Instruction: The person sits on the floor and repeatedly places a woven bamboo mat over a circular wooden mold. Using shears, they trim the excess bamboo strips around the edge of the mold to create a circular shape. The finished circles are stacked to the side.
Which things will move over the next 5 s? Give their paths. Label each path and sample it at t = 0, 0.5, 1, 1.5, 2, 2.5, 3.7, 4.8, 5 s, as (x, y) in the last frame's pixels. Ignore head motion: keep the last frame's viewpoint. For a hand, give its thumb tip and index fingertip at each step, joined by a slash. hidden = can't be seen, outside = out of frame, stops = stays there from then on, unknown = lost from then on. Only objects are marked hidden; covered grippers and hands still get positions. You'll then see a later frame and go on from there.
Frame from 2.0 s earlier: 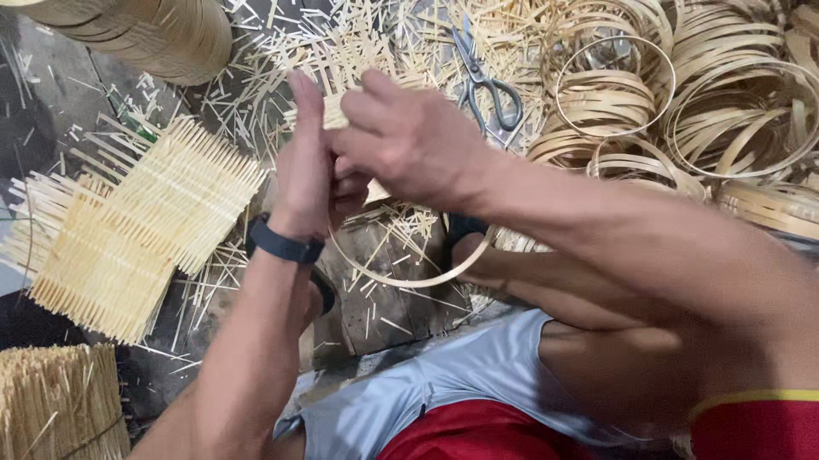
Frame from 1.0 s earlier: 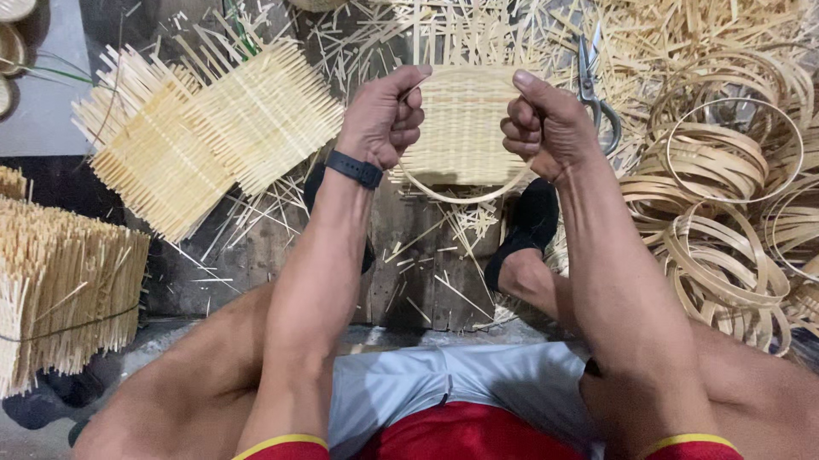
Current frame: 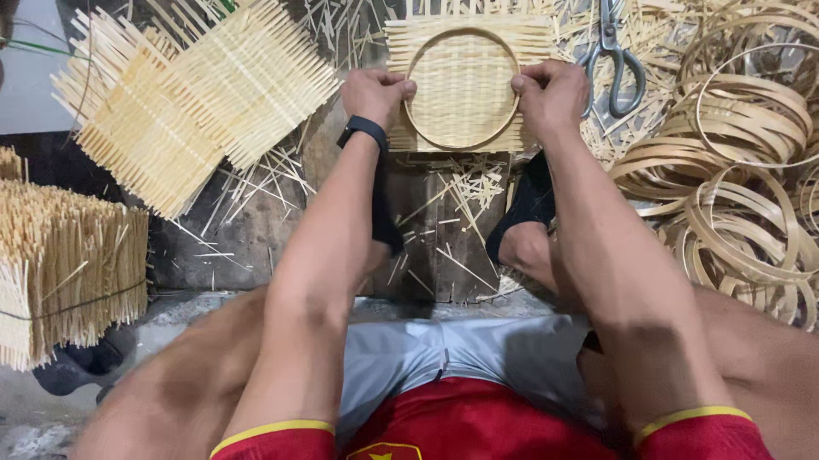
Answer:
metal shears: (609, 49) (609, 49) (609, 49) (609, 49) (609, 49) (609, 49) (528, 85) (554, 73) (531, 80)
woven bamboo mat: (466, 84) (466, 84) (483, 68) (483, 64) (474, 79) (482, 122) (496, 98) (505, 81) (483, 76)
thin bamboo hoop: (462, 88) (462, 90) (472, 82) (477, 81) (472, 87) (473, 108) (458, 77) (461, 76) (470, 82)
left hand: (410, 84)/(400, 78) (408, 83)/(399, 77) (447, 29)/(446, 13) (465, 11)/(464, 19) (471, 16)/(460, 26) (460, 147)/(481, 133) (470, 116)/(449, 48) (485, 117)/(444, 48) (480, 123)/(461, 50)
right hand: (519, 78)/(523, 73) (518, 82)/(522, 79) (452, 142)/(476, 58) (458, 95)/(471, 45) (506, 9)/(502, 47) (625, 95)/(650, 90) (537, 112)/(566, 87) (559, 97)/(587, 82) (548, 106)/(577, 84)

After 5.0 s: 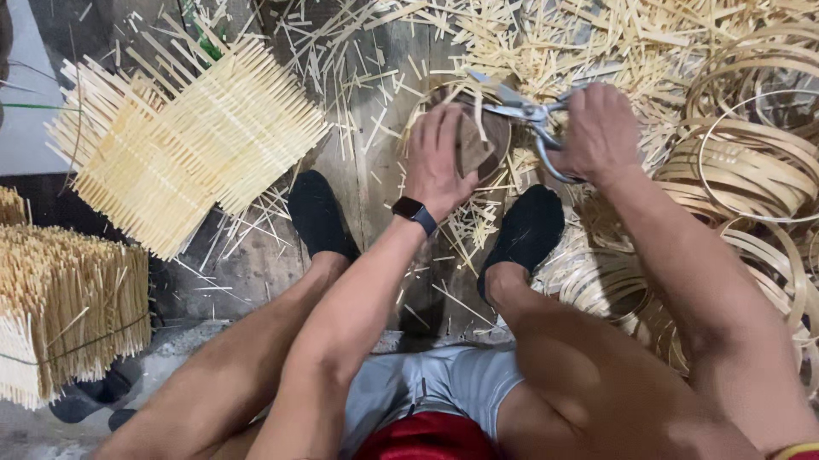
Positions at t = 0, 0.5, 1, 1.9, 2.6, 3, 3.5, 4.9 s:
metal shears: (535, 115) (532, 112) (539, 116) (534, 115) (544, 117) (551, 108) (597, 80) (597, 80)
round wooden mold: (463, 135) (457, 134) (458, 135) (463, 138) (460, 136) (463, 141) (469, 141) (483, 156)
woven bamboo mat: (469, 137) (413, 121) (417, 107) (459, 88) hidden hidden hidden hidden
thin bamboo hoop: (461, 133) (455, 133) (455, 135) (464, 138) (459, 136) (462, 141) (469, 140) (480, 155)
left hand: (474, 171)/(448, 103) (479, 159)/(447, 103) (471, 163)/(444, 100) (492, 169)/(484, 112) (474, 178)/(458, 100) (466, 185)/(479, 105) (440, 108)/(432, 94) (450, 177)/(452, 174)
right hand: (554, 141)/(587, 117) (561, 127)/(582, 114) (569, 135)/(583, 129) (553, 142)/(588, 109) (565, 135)/(590, 126) (567, 131)/(589, 121) (544, 134)/(548, 128) (526, 162)/(525, 162)

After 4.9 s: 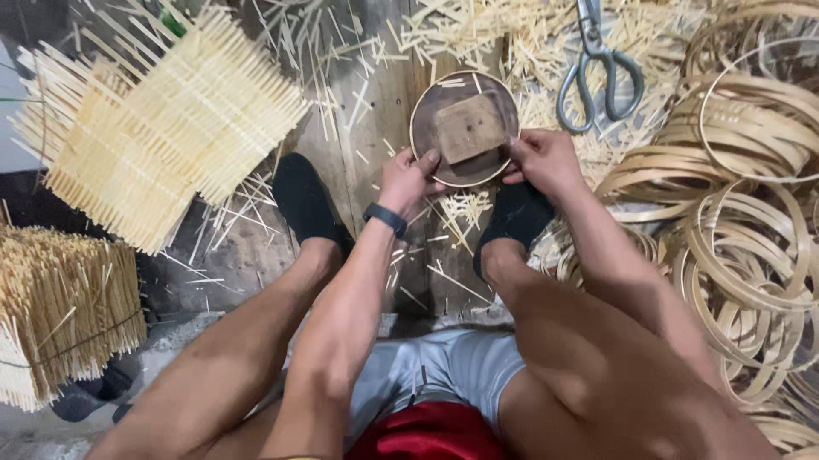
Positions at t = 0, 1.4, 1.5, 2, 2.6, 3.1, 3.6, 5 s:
round wooden mold: (466, 128) (549, 112) (550, 109) (553, 106) (503, 107) (437, 113) (436, 117) hidden
woven bamboo mat: hidden (421, 4) outside outside outside outside hidden hidden
thin bamboo hoop: (465, 128) (421, 4) outside outside outside outside hidden hidden
woven bamboo mat: (220, 107) (220, 107) (220, 107) (220, 107) (220, 107) (220, 107) (252, 83) (449, 113)
thin bamboo hoop: (767, 110) hidden hidden hidden hidden hidden hidden outside
left hand: (434, 152)/(436, 148) (348, 84)/(369, 61) outside unknown
right hand: (510, 132)/(510, 132) (595, 120)/(567, 75) (598, 118)/(571, 73) (600, 111)/(577, 77) (559, 102)/(516, 66) (484, 104)/(485, 103) (534, 86)/(513, 94) (770, 177)/(781, 155)

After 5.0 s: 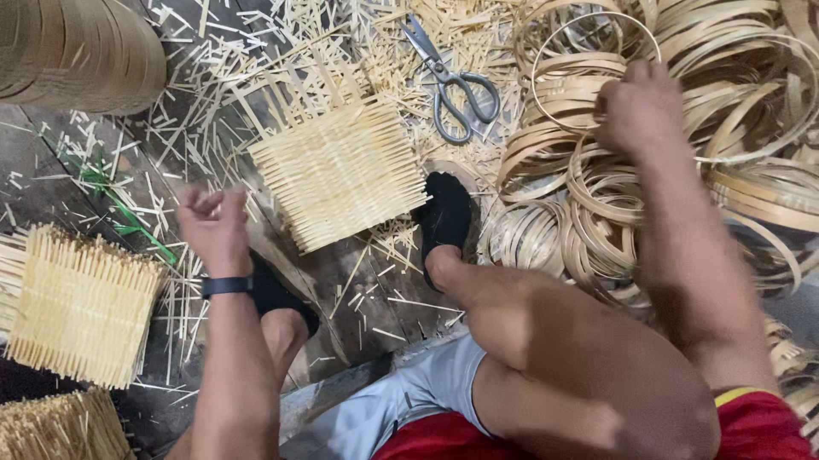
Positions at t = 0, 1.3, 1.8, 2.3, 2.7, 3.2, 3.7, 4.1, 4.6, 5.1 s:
woven bamboo mat: (339, 172) (339, 172) (339, 172) (339, 172) (339, 172) (339, 172) (339, 172) (327, 150) (327, 141) (329, 164)
thin bamboo hoop: (596, 73) (256, 166) (309, 199) (332, 176) (330, 174) (333, 176) (337, 181) (328, 165) (323, 155) (332, 164)
left hand: (241, 190)/(200, 186) (140, 205)/(196, 187) (199, 161)/(209, 179) (280, 192)/(273, 185) (277, 184)/(271, 182) (274, 181)/(273, 186) (281, 189)/(274, 188) (296, 120)/(291, 108) (291, 115)/(290, 111) (299, 114)/(304, 119)
right hand: (598, 130)/(596, 113) (338, 132)/(323, 146) (343, 141)/(351, 171) (374, 150)/(375, 140) (373, 146)/(376, 135) (380, 151)/(381, 140) (383, 153)/(389, 141) (310, 233)/(294, 174) (329, 218)/(304, 170) (308, 106)/(328, 113)

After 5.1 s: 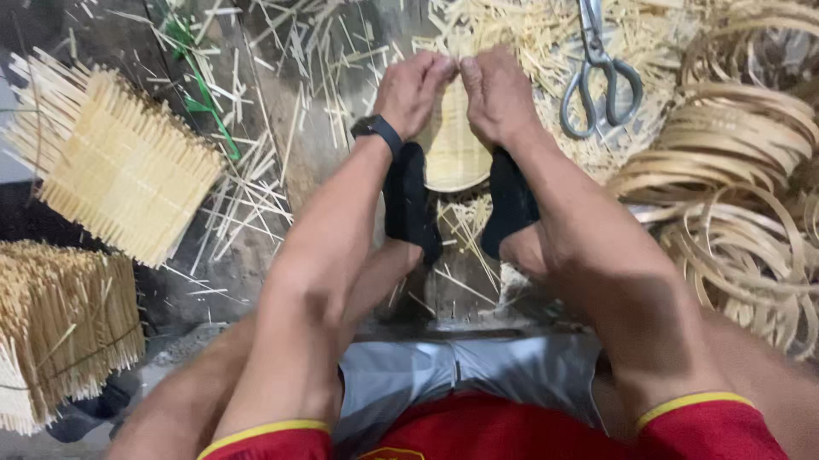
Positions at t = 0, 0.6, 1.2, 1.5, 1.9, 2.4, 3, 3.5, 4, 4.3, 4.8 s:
metal shears: (596, 64) (596, 64) (578, 87) (594, 107) (533, 118) (537, 99) (530, 99) (560, 114) (533, 108) (523, 106) (529, 108)
round wooden mold: hidden (453, 134) (432, 139) (440, 115) (442, 112) (451, 112) (450, 123) (448, 122) (451, 126) (444, 128) (448, 132)
woven bamboo mat: (458, 130) (471, 131) (480, 152) (490, 143) (486, 136) (486, 147) (452, 85) (418, 101) (416, 112) (411, 94) (423, 85)
thin bamboo hoop: (457, 130) (453, 130) (432, 139) (439, 117) (442, 114) (450, 112) (449, 123) (447, 122) (449, 126) stops
left hand: (447, 65)/(446, 70) (453, 112)/(443, 96) (464, 171)/(407, 117) (460, 160)/(437, 91) (477, 149)/(413, 94) (466, 157)/(445, 83) (452, 166)/(470, 95) (463, 143)/(414, 90) (456, 165)/(450, 92) (457, 162)/(433, 95) (464, 173)/(436, 98)
right hand: (463, 60)/(474, 73) (664, 25)/(668, 33) (568, 141)/(602, 113) (561, 142)/(571, 141) (533, 148)/(567, 119) (550, 123)/(579, 103) (551, 114)/(572, 105) (563, 142)/(605, 105) (547, 132)/(579, 107) (544, 125)/(565, 104) (548, 128)/(573, 114)

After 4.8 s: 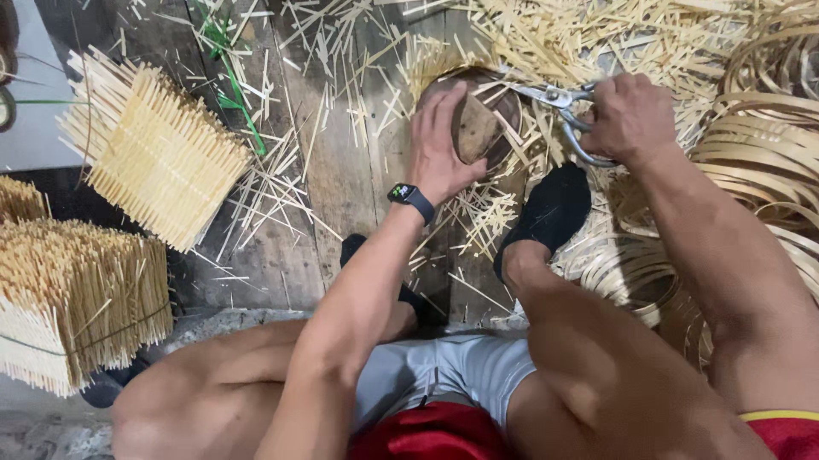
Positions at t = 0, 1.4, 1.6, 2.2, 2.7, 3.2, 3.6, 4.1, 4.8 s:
metal shears: (561, 100) (549, 99) (569, 96) (631, 64) (648, 71) stops
round wooden mold: (470, 121) (476, 122) (469, 119) (474, 130) (490, 135) (489, 138) (487, 129) (483, 126) (529, 133)
woven bamboo mat: (442, 74) hidden hidden hidden hidden hidden hidden hidden (468, 110)
thin bamboo hoop: (470, 119) (473, 120) (468, 118) (474, 127) (496, 123) (488, 138) (487, 131) (482, 126) (468, 111)
left hand: (482, 166)/(458, 87) (485, 154)/(479, 82) (476, 165)/(488, 93) (456, 85)/(441, 64) (486, 78)/(486, 65) (434, 134)/(429, 133) (437, 134)/(431, 128) (450, 152)/(455, 148) (423, 80)/(434, 84)
right hand: (579, 123)/(609, 109) (560, 124)/(603, 94) (586, 118)/(611, 111) (607, 104)/(656, 76) (529, 114)/(532, 113) (533, 141)/(537, 149) (533, 145)/(531, 148) (521, 149)/(525, 154) (542, 134)/(545, 129)

